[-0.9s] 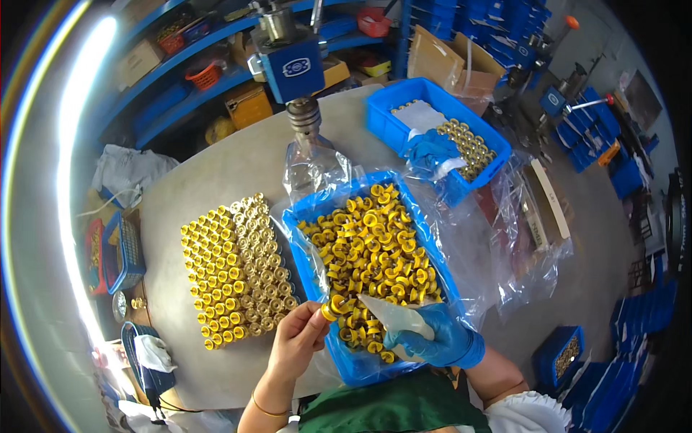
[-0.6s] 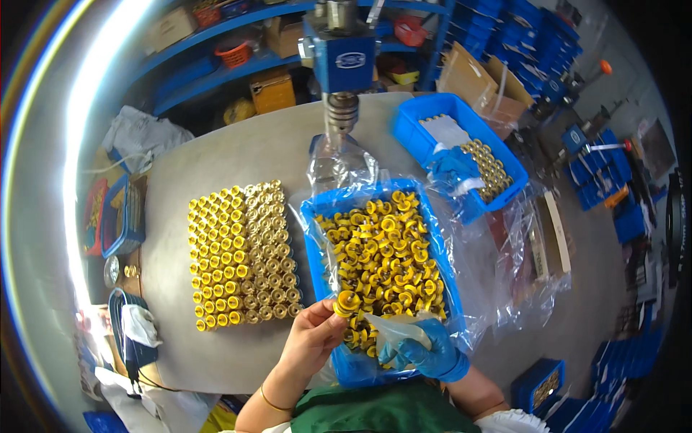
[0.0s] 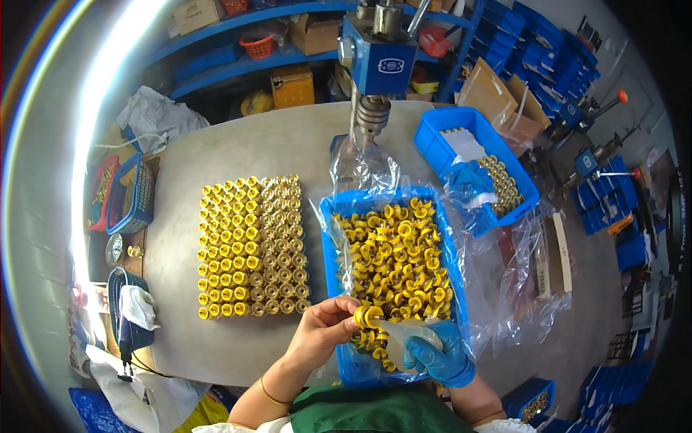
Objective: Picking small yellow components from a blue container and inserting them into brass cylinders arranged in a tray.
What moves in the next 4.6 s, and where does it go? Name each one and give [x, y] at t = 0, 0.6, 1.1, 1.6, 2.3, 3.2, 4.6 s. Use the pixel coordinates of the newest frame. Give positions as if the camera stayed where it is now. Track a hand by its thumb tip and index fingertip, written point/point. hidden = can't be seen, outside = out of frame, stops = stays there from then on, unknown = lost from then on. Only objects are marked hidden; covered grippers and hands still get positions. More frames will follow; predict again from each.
translucent cone-shaped grease bag: [409, 339] [410, 341] [411, 342] [415, 326] [418, 334] [413, 340] [418, 342]
small yellow plastic component: [368, 317] [369, 318] [370, 323] [402, 329] [382, 311] [379, 318] [253, 278]
left hand: [359, 321]/[358, 313] [353, 316]/[361, 316] [356, 319]/[366, 322] [395, 339]/[389, 323] [367, 321]/[363, 313] [358, 315]/[365, 318] [248, 279]/[244, 276]
right hand: [409, 344]/[407, 352] [407, 345]/[406, 351] [412, 349]/[408, 359] [393, 349]/[391, 321] [421, 334]/[407, 331] [413, 345]/[405, 344] [448, 336]/[431, 358]

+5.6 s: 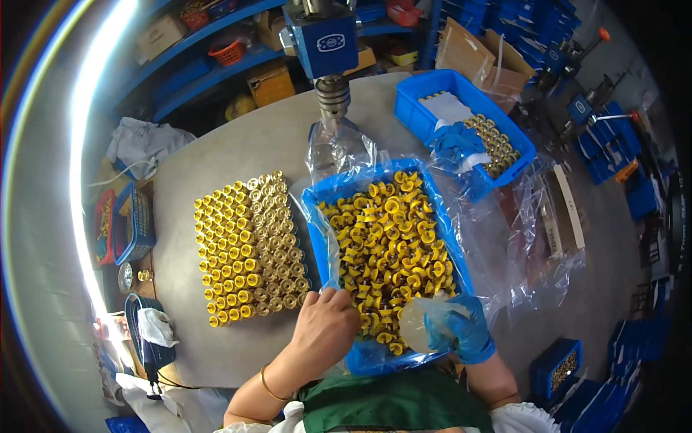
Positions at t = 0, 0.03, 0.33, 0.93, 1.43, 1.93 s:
small yellow plastic component: hidden hidden [370, 309] [371, 310] [370, 312] [376, 322]
left hand: [354, 324]/[350, 322] [355, 323]/[351, 321] [362, 314]/[363, 311] [358, 313]/[361, 310] [356, 309]/[365, 315] [362, 317]/[367, 315]
right hand: [445, 316]/[425, 324] [441, 315]/[423, 324] [414, 337]/[409, 338] [410, 336]/[408, 334] [410, 336]/[410, 338] [426, 336]/[418, 330]

